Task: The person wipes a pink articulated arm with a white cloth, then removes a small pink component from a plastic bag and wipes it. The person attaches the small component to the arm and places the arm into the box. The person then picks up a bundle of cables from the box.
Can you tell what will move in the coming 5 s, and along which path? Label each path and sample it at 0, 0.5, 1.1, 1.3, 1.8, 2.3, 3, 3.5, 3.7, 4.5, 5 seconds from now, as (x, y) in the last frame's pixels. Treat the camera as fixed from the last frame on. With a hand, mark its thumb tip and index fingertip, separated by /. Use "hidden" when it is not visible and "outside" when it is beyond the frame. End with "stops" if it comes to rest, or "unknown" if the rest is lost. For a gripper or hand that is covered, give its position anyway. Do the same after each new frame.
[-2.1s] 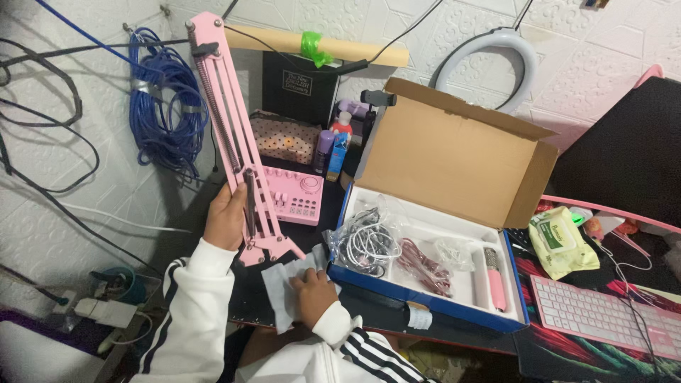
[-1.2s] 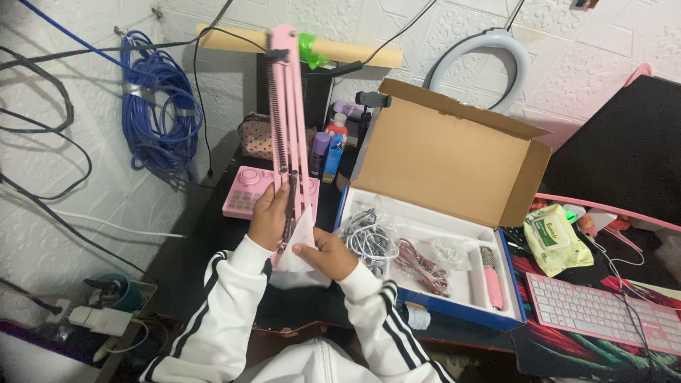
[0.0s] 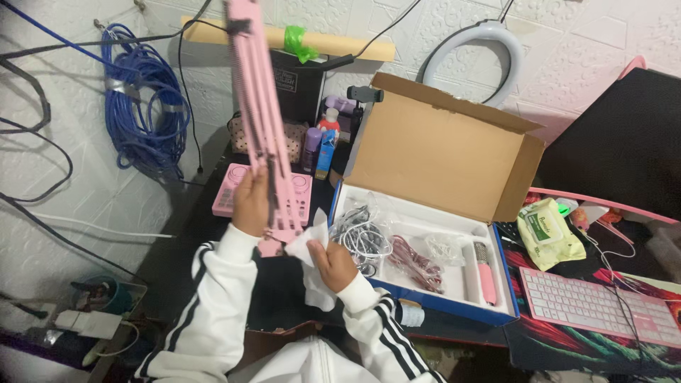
pink articulated microphone arm: (265, 128) (256, 127) (212, 130) (204, 135) (200, 134) (224, 123) (252, 124) (289, 138) (309, 146) (311, 153) (313, 153)
white cloth wipe: (313, 259) (317, 258) (323, 236) (321, 231) (329, 234) (325, 251) (324, 252) (317, 241) (318, 238) (316, 227) (332, 220)
left hand: (262, 171)/(275, 167) (261, 167)/(275, 163) (244, 171)/(254, 160) (240, 175)/(251, 165) (231, 175)/(241, 164) (246, 176)/(258, 165) (264, 174)/(275, 171) (283, 186)/(290, 178) (293, 190)/(303, 189) (293, 190)/(302, 193) (305, 196)/(312, 192)
right hand: (312, 244)/(310, 249) (321, 230)/(315, 248) (327, 233)/(313, 240) (316, 229)/(305, 230) (329, 225)/(325, 213) (335, 227)/(329, 221) (329, 233)/(324, 234) (315, 238)/(309, 232) (315, 230)/(311, 228) (318, 241)/(314, 238) (329, 228)/(321, 225)

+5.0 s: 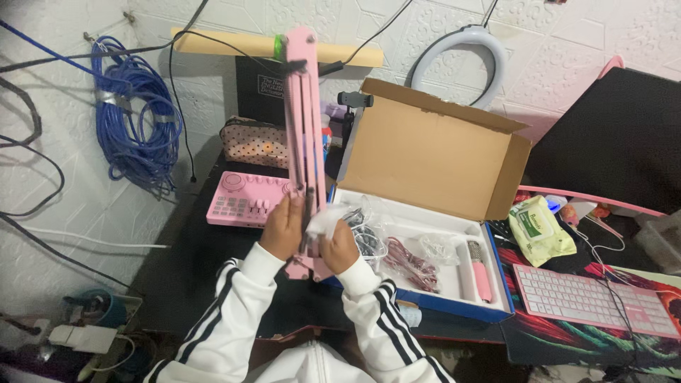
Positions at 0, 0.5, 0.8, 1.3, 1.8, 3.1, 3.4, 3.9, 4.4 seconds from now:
pink articulated microphone arm: (305, 154) (332, 175) (340, 198) (341, 204) (333, 195) (319, 179) (299, 162) (260, 133) (274, 131)
white cloth wipe: (326, 220) (348, 196) (363, 173) (379, 153) (358, 171) (342, 182) (318, 211) (305, 242) (313, 262)
left hand: (298, 197)/(305, 193) (317, 213)/(315, 217) (323, 225)/(326, 224) (322, 231)/(325, 230) (318, 226)/(318, 224) (305, 214)/(307, 206) (288, 201)/(296, 198) (257, 184)/(271, 178) (267, 181)/(280, 178)
right hand: (323, 229)/(315, 225) (342, 204)/(336, 196) (358, 180)/(353, 173) (370, 154)/(366, 146) (351, 172)/(346, 168) (332, 192)/(328, 182) (314, 226)/(309, 212) (301, 247)/(300, 244) (320, 249)/(313, 246)

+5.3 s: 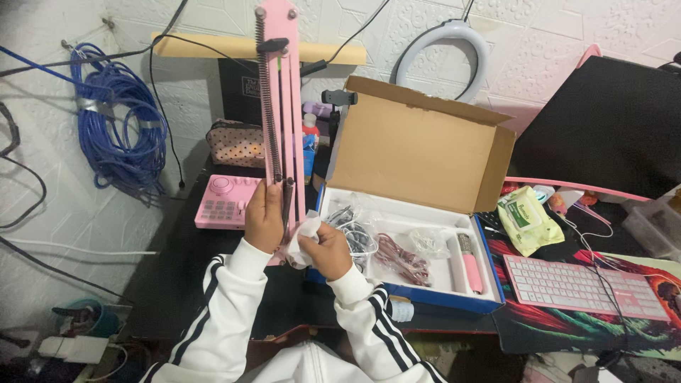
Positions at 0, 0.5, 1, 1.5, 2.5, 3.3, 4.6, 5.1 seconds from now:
pink articulated microphone arm: (284, 133) (305, 160) (304, 171) (326, 202) (321, 209) (300, 210) (292, 164) (286, 180)
white cloth wipe: (304, 238) (317, 222) (321, 227) (337, 189) (380, 107) (390, 125) (317, 190) (301, 182)
left hand: (273, 187)/(283, 183) (291, 201)/(300, 200) (290, 210)/(297, 209) (307, 231)/(307, 234) (293, 240)/(293, 241) (271, 228)/(270, 219) (248, 165)/(256, 151) (266, 160)/(274, 151)
right hand: (302, 240)/(298, 232) (314, 221)/(309, 209) (323, 226)/(315, 221) (338, 182)/(333, 166) (378, 131)/(372, 121) (395, 132)/(389, 132) (320, 179)/(306, 176) (304, 192)/(298, 177)

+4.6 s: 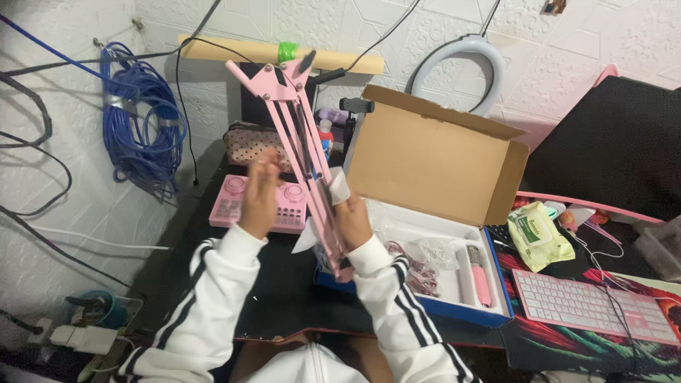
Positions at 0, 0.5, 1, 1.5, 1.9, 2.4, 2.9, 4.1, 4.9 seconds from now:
pink articulated microphone arm: (309, 170) (302, 186) (308, 192) (313, 203) (308, 229) (307, 251) (320, 260) (326, 261) (327, 252)
white cloth wipe: (332, 197) (316, 188) (326, 176) (345, 176) (414, 173) (334, 203) (285, 208) (288, 267) (296, 278)
left hand: (267, 169)/(275, 156) (284, 165)/(292, 156) (301, 172)/(308, 174) (272, 158)/(285, 160) (209, 147)/(226, 145) (222, 150)/(237, 149) (249, 159)/(266, 158) (250, 158)/(259, 156) (237, 149)/(248, 151)
right hand: (336, 186)/(322, 183) (318, 198)/(313, 184) (322, 177)/(321, 176) (353, 169)/(350, 161) (420, 164)/(410, 156) (335, 202)/(327, 198) (290, 221)/(284, 217) (298, 255)/(291, 248) (295, 258)/(285, 250)

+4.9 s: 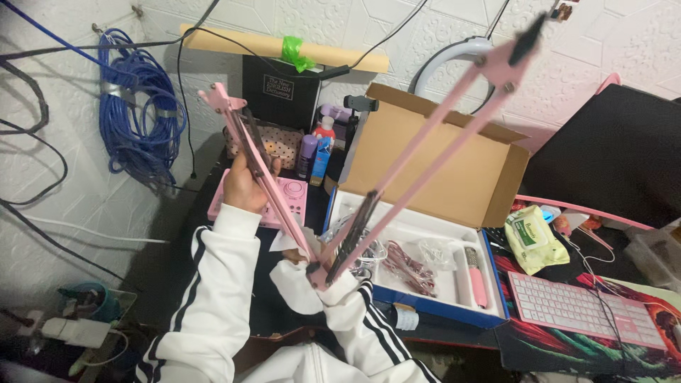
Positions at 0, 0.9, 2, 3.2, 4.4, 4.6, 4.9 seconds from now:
pink articulated microphone arm: (330, 250) (314, 231) (326, 232) (313, 240) (306, 238) (301, 227) (294, 222)
white cloth wipe: (298, 274) (334, 223) (369, 217) (416, 190) (406, 194) (390, 211) (430, 186)
left hand: (242, 144)/(253, 147) (209, 149)/(224, 142) (289, 209)/(305, 222) (269, 212)/(282, 227) (273, 212)/(282, 224) (273, 209)/(277, 217) (279, 210)/(279, 217)
right hand: (297, 255)/(288, 247) (340, 222)/(332, 211) (377, 213)/(352, 216) (426, 181)/(414, 178) (430, 192)/(421, 183) (420, 197)/(411, 189) (440, 182)/(443, 173)

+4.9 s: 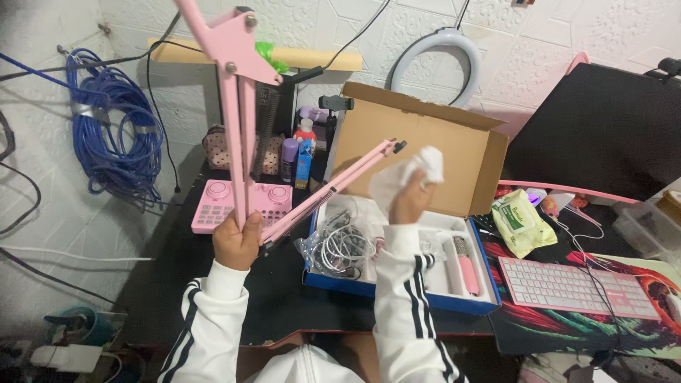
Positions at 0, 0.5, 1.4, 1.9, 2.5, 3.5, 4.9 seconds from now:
pink articulated microphone arm: (275, 223) (281, 220) (271, 217) (282, 198) (284, 205) (271, 239) (268, 242)
white cloth wipe: (410, 176) (321, 195) (290, 240) (286, 241) (296, 242) (403, 176) (391, 163)
left hand: (257, 213)/(258, 220) (271, 211)/(271, 213) (252, 207)/(259, 215) (273, 203)/(277, 211) (278, 208)/(282, 215) (232, 225)/(246, 233) (228, 233)/(243, 239)
right hand: (419, 171)/(422, 161) (309, 206)/(310, 185) (296, 230)/(288, 212) (293, 242)/(294, 226) (300, 228)/(300, 231) (421, 183)/(414, 180) (420, 162)/(414, 150)

